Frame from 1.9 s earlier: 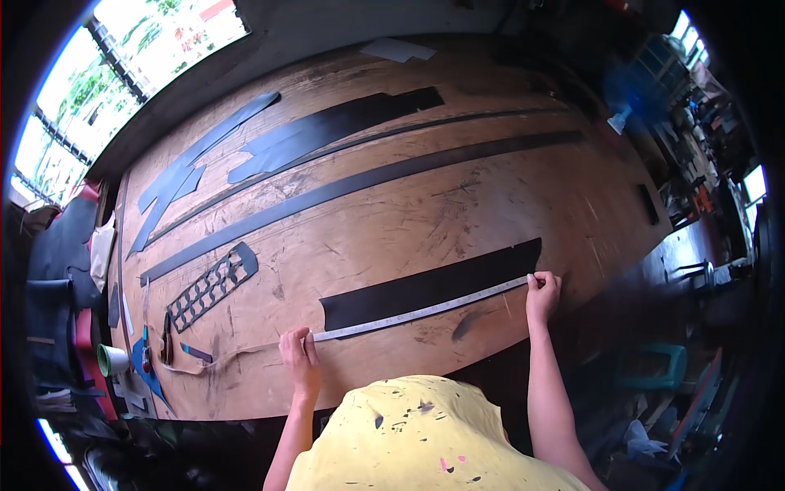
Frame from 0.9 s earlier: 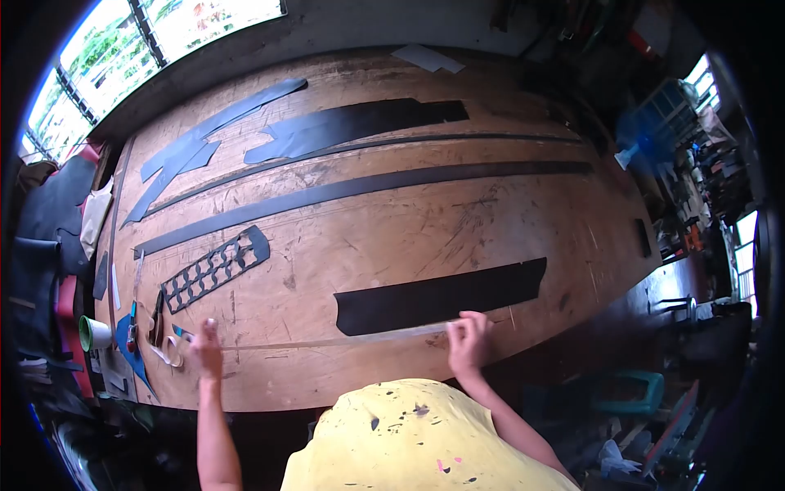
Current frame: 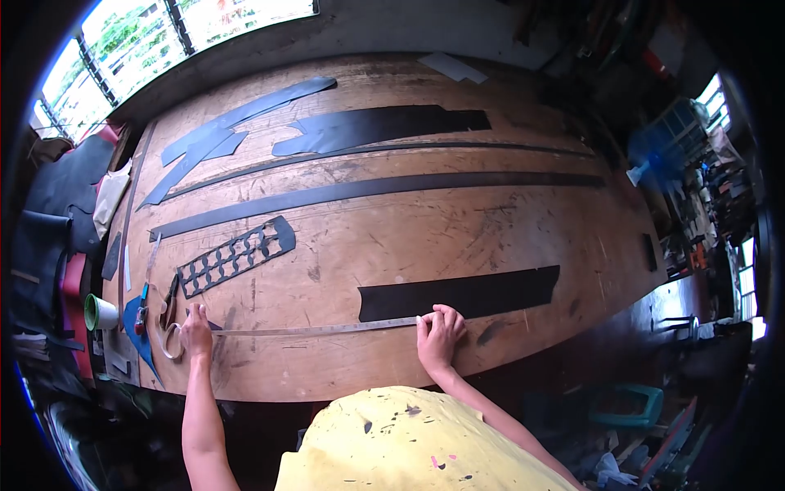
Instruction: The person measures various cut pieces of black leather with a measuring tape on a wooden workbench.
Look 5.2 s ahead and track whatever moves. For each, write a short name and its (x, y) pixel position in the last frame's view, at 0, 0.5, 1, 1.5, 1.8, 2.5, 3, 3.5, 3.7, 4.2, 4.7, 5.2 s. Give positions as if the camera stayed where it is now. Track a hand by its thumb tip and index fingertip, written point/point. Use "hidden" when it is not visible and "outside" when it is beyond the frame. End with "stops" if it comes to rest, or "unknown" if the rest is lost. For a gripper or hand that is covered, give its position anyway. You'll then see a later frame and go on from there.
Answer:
white measuring tape: (282, 331) (271, 337) (187, 297) (180, 278) (184, 274) (217, 321) (266, 363) (331, 353) (330, 340) (333, 330) stops
left hand: (201, 307)/(197, 310) (200, 313)/(198, 313) (132, 297)/(130, 299) (131, 285)/(129, 287) (135, 283)/(133, 286) (165, 305)/(163, 303) (226, 322)/(223, 320) (317, 360)/(315, 356) (320, 347)/(318, 345) (325, 334)/(321, 333) stops
right hand: (419, 320)/(427, 322) (415, 317)/(423, 320) (302, 240)/(308, 239) (278, 228)/(285, 227) (277, 227)/(283, 227) (381, 294)/(387, 296) (377, 321)/(387, 312) (410, 333)/(412, 331) (414, 325)/(417, 325) stops

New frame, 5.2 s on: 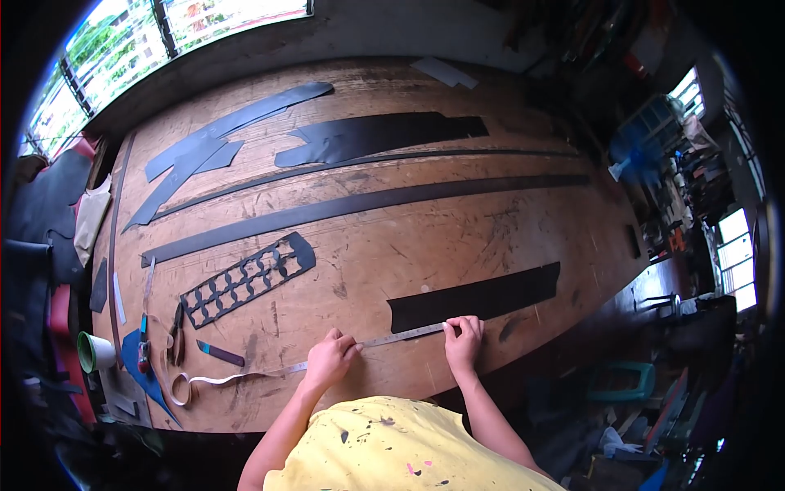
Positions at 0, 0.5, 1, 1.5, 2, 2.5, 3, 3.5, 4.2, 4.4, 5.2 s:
white measuring tape: (368, 342) (367, 343) (405, 341) (409, 336) (411, 336) (408, 337) (406, 337) (396, 339) (397, 339) (403, 338) (410, 337)

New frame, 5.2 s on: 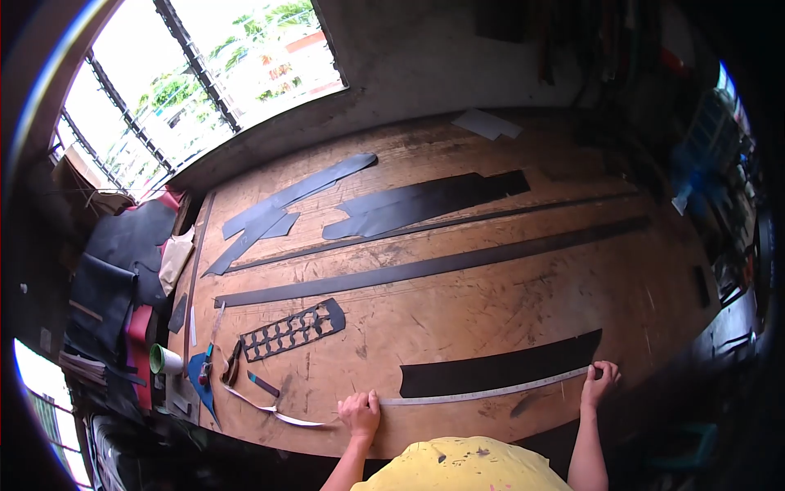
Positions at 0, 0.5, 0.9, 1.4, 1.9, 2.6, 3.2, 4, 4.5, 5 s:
white measuring tape: (415, 400) (415, 400) (415, 399) (411, 394) (417, 390) (442, 390) (414, 411) stops
small white chalk piece: hidden hidden hidden hidden hidden (455, 381) (499, 369) hidden hidden (511, 365)
left hand: (372, 393)/(368, 404) (372, 392)/(368, 404) (371, 391)/(368, 404) (368, 392)/(362, 403) (367, 389)/(361, 402) (452, 382)/(450, 379) (497, 373)/(499, 367) (501, 370)/(504, 364) (500, 378)/(504, 371) (510, 376)/(514, 369)

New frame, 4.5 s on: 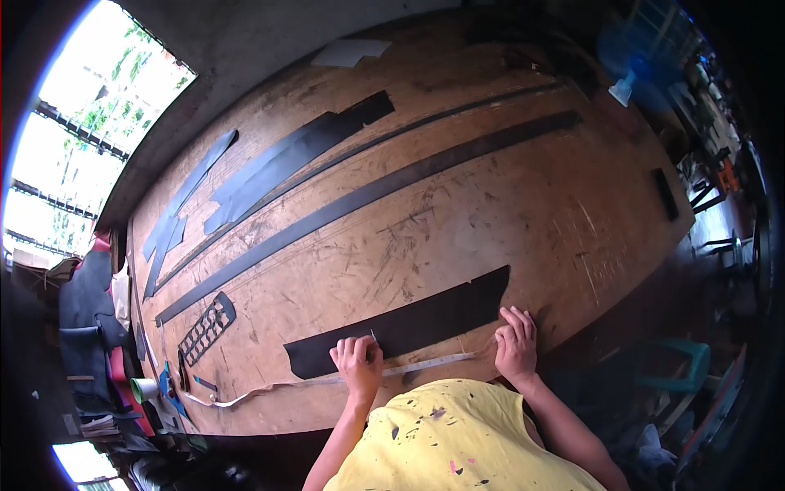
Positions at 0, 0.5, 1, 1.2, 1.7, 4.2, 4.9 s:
black leather strip with concave end: (402, 328) (402, 328) (402, 328) (402, 328) (413, 318) (167, 242) (167, 242)
long notched black leather strip: (294, 151) (294, 151) (294, 151) (294, 151) (294, 151) (332, 167) (324, 238)
small white chalk piece: hidden (384, 332) (349, 303) (296, 334) (231, 404) hidden (200, 416)
left hand: (374, 346)/(373, 340) (387, 342)/(386, 336) (353, 296)/(350, 294) (305, 322)/(303, 323) (273, 383)/(272, 384) stops
right hand: (500, 335)/(502, 333) (500, 335)/(502, 333) (500, 335)/(502, 334) (499, 328)/(502, 328) (481, 308)/(512, 286) (287, 177)/(282, 162) (303, 203)/(325, 156)

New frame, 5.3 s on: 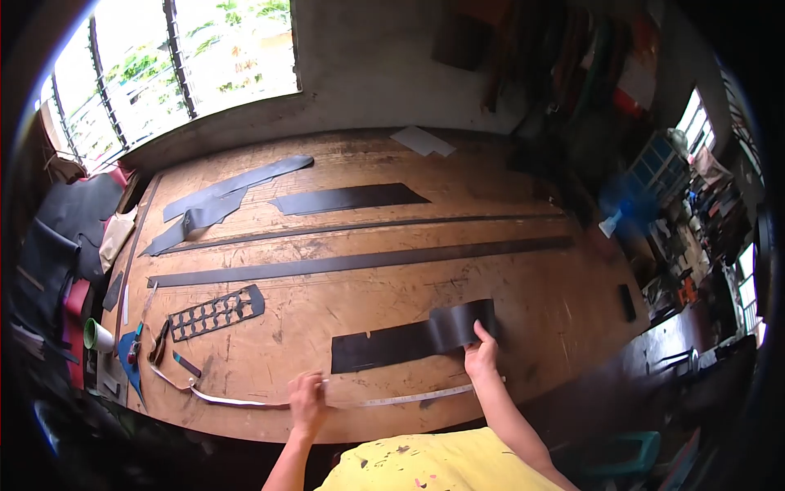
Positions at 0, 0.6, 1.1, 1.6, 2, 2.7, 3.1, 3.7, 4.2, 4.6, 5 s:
white measuring tape: (331, 405) (331, 405) (331, 405) (337, 412) (331, 415) (337, 385) (332, 367) (302, 384) (327, 389) (332, 362) (330, 351)
long notched black leather strip: (420, 338) (460, 341) (440, 349) (425, 353) stops
small white chalk piece: (324, 381) hidden hidden hidden (309, 329) (309, 329) (309, 329) (232, 337) (259, 308) (261, 308) hidden
left hand: (323, 384)/(322, 381) (350, 382)/(350, 378) (320, 382)/(320, 377) (271, 361)/(266, 359) (310, 418)/(303, 406) (299, 384)/(294, 386) (298, 361)/(293, 362) (221, 355)/(216, 361) (246, 336)/(240, 344) (255, 346)/(244, 349) (260, 334)/(249, 338)
right hand: (478, 321)/(479, 315) (549, 313)/(554, 311) (552, 337)/(563, 333) (495, 383)/(508, 380) (497, 382)/(505, 384) (507, 350)/(513, 355) (502, 339)/(508, 342) (502, 339)/(507, 343) (504, 341)/(509, 343) (509, 329)/(515, 332) (510, 327)/(516, 330)

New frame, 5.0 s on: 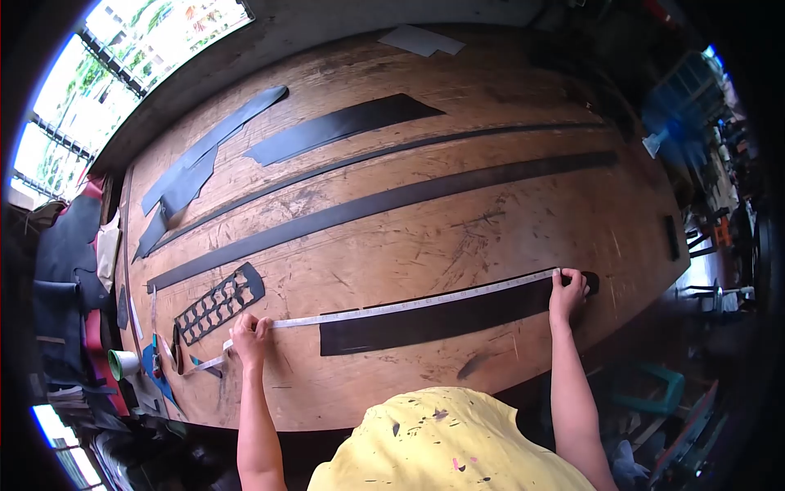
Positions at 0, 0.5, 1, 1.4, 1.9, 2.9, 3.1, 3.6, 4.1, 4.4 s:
left hand: (267, 319)/(256, 327) (263, 314)/(256, 323) (261, 313)/(256, 321) (261, 313)/(255, 320) (259, 320)/(248, 317) (302, 342)/(278, 324) (300, 343)/(277, 323) unknown
right hand: (557, 271)/(563, 275) (555, 273)/(560, 276) (555, 274)/(561, 275) (556, 273)/(560, 274) (555, 274)/(560, 275) (540, 287)/(556, 270) stops

